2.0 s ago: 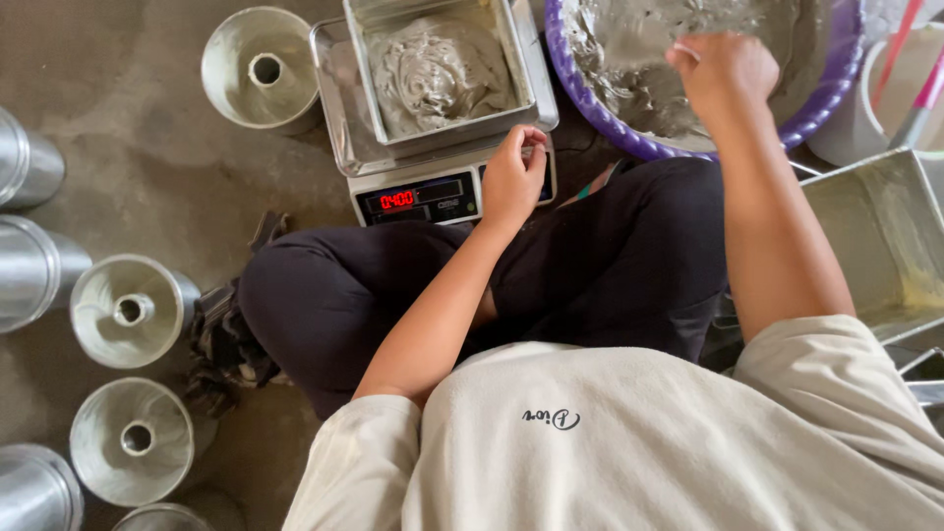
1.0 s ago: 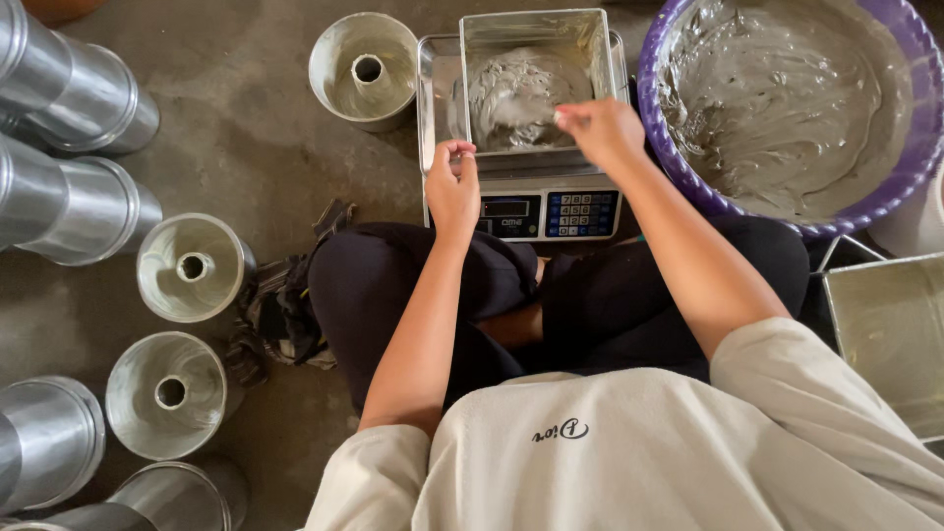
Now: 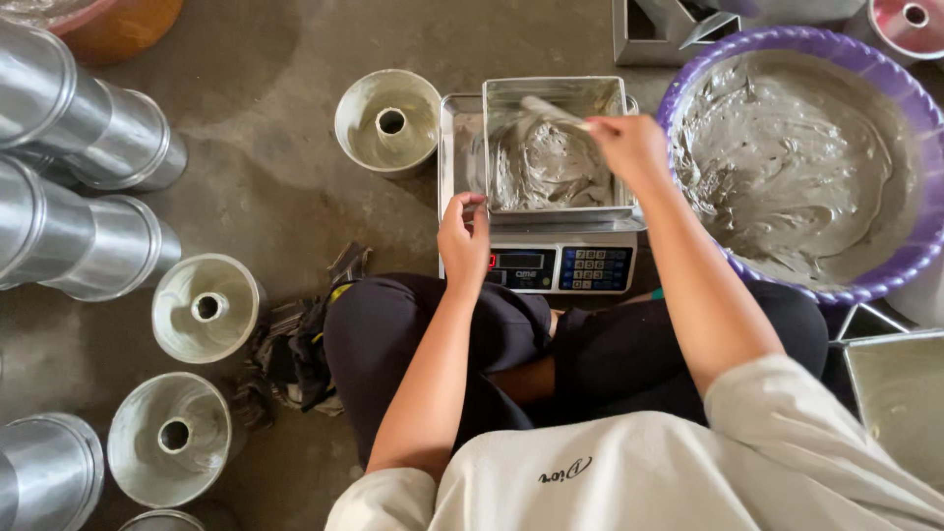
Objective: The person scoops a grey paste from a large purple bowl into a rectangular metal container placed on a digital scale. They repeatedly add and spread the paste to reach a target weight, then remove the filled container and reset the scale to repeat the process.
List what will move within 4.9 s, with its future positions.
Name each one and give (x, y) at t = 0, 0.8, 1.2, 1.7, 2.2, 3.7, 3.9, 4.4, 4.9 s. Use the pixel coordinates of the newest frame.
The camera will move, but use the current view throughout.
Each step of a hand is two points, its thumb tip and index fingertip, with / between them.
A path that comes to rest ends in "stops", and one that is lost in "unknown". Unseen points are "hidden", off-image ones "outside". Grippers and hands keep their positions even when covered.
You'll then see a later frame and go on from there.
white plastic scoop paddle: (561, 115) (535, 121) (530, 114) (557, 189) (560, 119) (596, 180) (605, 150) (610, 182) (613, 119)
left hand: (479, 207)/(480, 197) (482, 204)/(483, 195) (483, 204)/(484, 196) (483, 202)/(482, 194) (513, 214)/(513, 207) (526, 208)/(525, 198) stops
right hand: (590, 128)/(591, 127) (552, 134)/(552, 123) (545, 123)/(547, 111) (580, 198)/(572, 184) (576, 131)/(574, 122) (625, 179)/(620, 169) (635, 163)/(628, 147) (638, 186)/(636, 172) (632, 133)/(633, 126)

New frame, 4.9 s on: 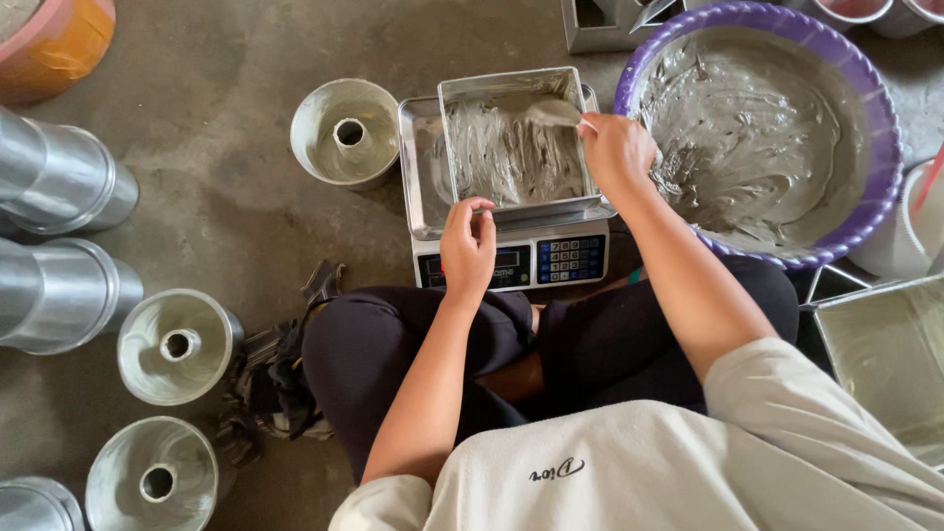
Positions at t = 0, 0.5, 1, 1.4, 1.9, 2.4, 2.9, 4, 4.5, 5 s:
white plastic scoop paddle: (563, 115) (566, 166) (586, 174) (581, 190) (572, 144) (568, 116) (551, 113) outside outside outside
square metal baking pan: (518, 142) (518, 142) (518, 142) (518, 142) (518, 142) (518, 142) (506, 137) outside hidden hidden
left hand: (488, 212)/(488, 205) (492, 218)/(492, 209) (491, 220)/(491, 211) (491, 221)/(492, 212) (472, 218)/(471, 209) (426, 194)/(420, 185) (440, 176)/(424, 161) outside unknown
right hand: (583, 128)/(584, 119) (592, 177)/(594, 169) (612, 180)/(611, 180) (610, 191)/(609, 191) (606, 164)/(608, 153) (602, 147)/(605, 126) (577, 146)/(581, 125) outside outside (882, 16)/outside

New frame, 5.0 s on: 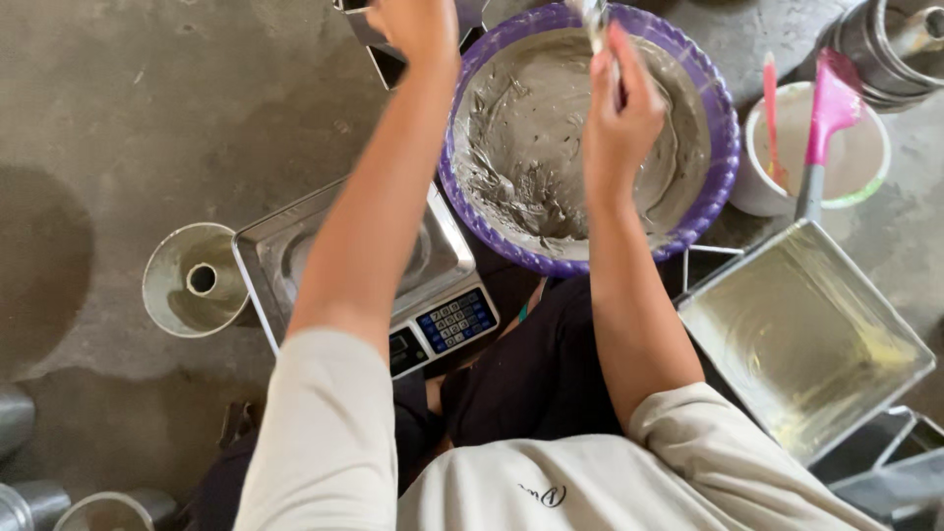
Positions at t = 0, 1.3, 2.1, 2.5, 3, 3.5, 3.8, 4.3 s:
white plastic scoop paddle: (596, 27) (880, 272) (377, 216) (372, 216) (461, 207) (457, 197) (546, 155) (569, 186)
square metal baking pan: (807, 339) (865, 264) (369, 231) (367, 243) (353, 240) stops
left hand: outside (733, 212)/(721, 200) (314, 284)/(307, 287) (316, 294)/(296, 292) (490, 350)/(493, 336) (492, 343)/(492, 328) (489, 335)/(491, 323) (460, 301)/(463, 293)
right hand: (604, 50)/(623, 19) (859, 328)/(901, 291) (424, 262)/(417, 226) (413, 257)/(406, 226) (469, 229)/(466, 198) (472, 224)/(475, 196) (587, 177)/(587, 169) (598, 180)/(602, 182)

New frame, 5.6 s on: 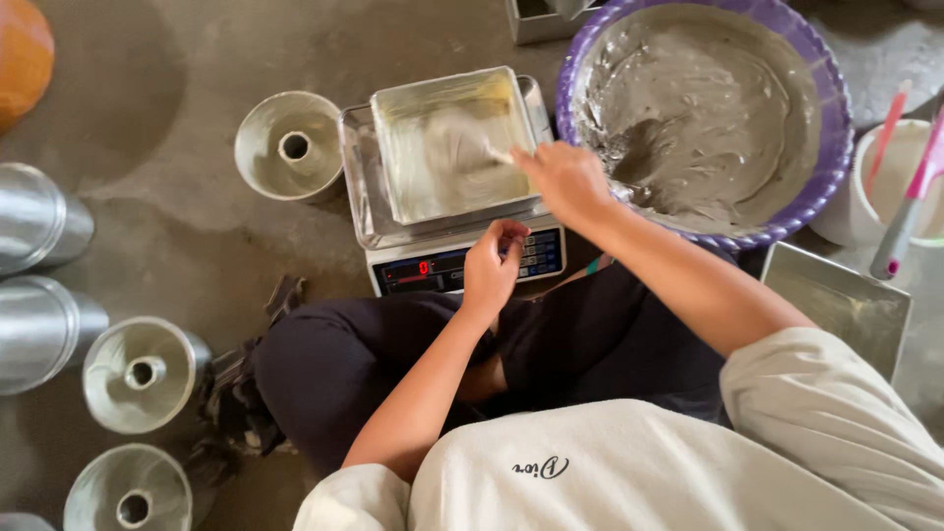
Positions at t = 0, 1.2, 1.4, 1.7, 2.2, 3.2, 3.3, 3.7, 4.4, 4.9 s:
white plastic scoop paddle: (478, 149) (649, 193) (618, 170) (652, 57) (466, 136) (622, 183) (642, 182) (619, 181) (507, 81) (496, 71)
left hand: (519, 237)/(520, 230) (543, 227)/(548, 223) (539, 226)/(543, 222) (517, 228)/(522, 223) (462, 232)/(467, 225) (520, 218)/(524, 215) (517, 215)/(522, 212) (525, 212)/(529, 209) (463, 193)/(462, 182) (443, 197)/(441, 188)
right hand: (543, 169)/(522, 149) (688, 198)/(679, 194) (645, 187)/(637, 186) (659, 117)/(656, 103) (502, 161)/(496, 142) (676, 177)/(662, 173) (686, 168)/(674, 174) (649, 191)/(648, 192) (552, 144)/(547, 117) (523, 123)/(511, 117)

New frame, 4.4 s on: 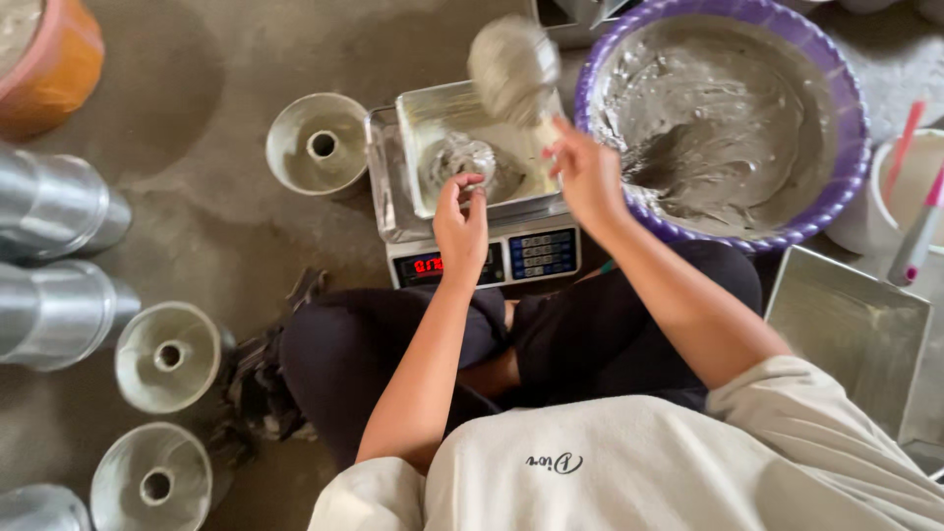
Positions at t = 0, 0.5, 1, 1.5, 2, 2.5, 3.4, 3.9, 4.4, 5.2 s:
white plastic scoop paddle: (524, 83) (512, 73) (702, 162) (633, 174) (547, 71) (474, 109) (679, 166) (677, 200) (622, 96) (511, 105)
left hand: (479, 190)/(479, 179) (460, 193)/(458, 184) (589, 198)/(590, 193) (628, 196)/(630, 190) (509, 183)/(509, 175) (423, 204)/(423, 198) (475, 200)/(475, 193) (569, 201)/(571, 194) (533, 192)/(533, 185) (410, 200)/(410, 194)
right hand: (566, 144)/(562, 117) (538, 124)/(526, 118) (747, 181)/(731, 177) (660, 192)/(650, 193) (582, 154)/(573, 120) (500, 143)/(484, 142) (706, 196)/(698, 192) (709, 199)/(704, 200) (640, 144)/(632, 129) (528, 124)/(506, 116)

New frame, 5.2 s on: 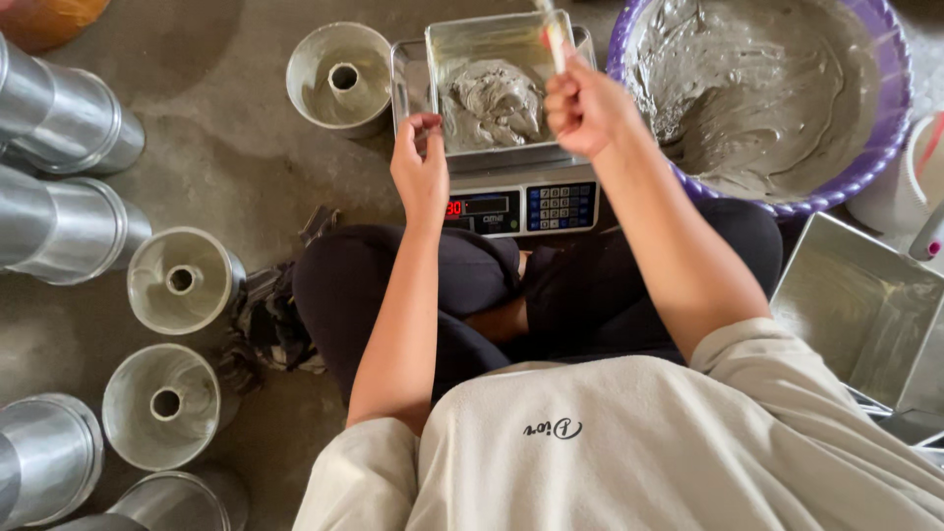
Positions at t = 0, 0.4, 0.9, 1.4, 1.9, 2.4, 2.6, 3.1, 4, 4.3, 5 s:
white plastic scoop paddle: (552, 30) (610, 28) (701, 69) (661, 80) (567, 34) (527, 16) (572, 8) (532, 38) (513, 88) (655, 18) (706, 157)
left hand: (435, 127)/(435, 121) (441, 125)/(442, 119) (503, 128)/(503, 123) (561, 131)/(563, 125) (493, 125)/(494, 118) (434, 136)/(435, 131) (431, 134)/(432, 129) (432, 137)/(433, 133) (453, 135)/(454, 129) (544, 127)/(544, 122) (619, 145)/(620, 139)
right hand: (567, 52)/(544, 43) (621, 42)/(606, 26) (725, 89)/(718, 76) (676, 107)/(671, 105) (604, 95)/(605, 68) (546, 56)/(522, 48) (582, 29)/(557, 18) (568, 66)/(569, 45) (553, 104)/(552, 114) (694, 62)/(681, 54) (733, 146)/(752, 144)

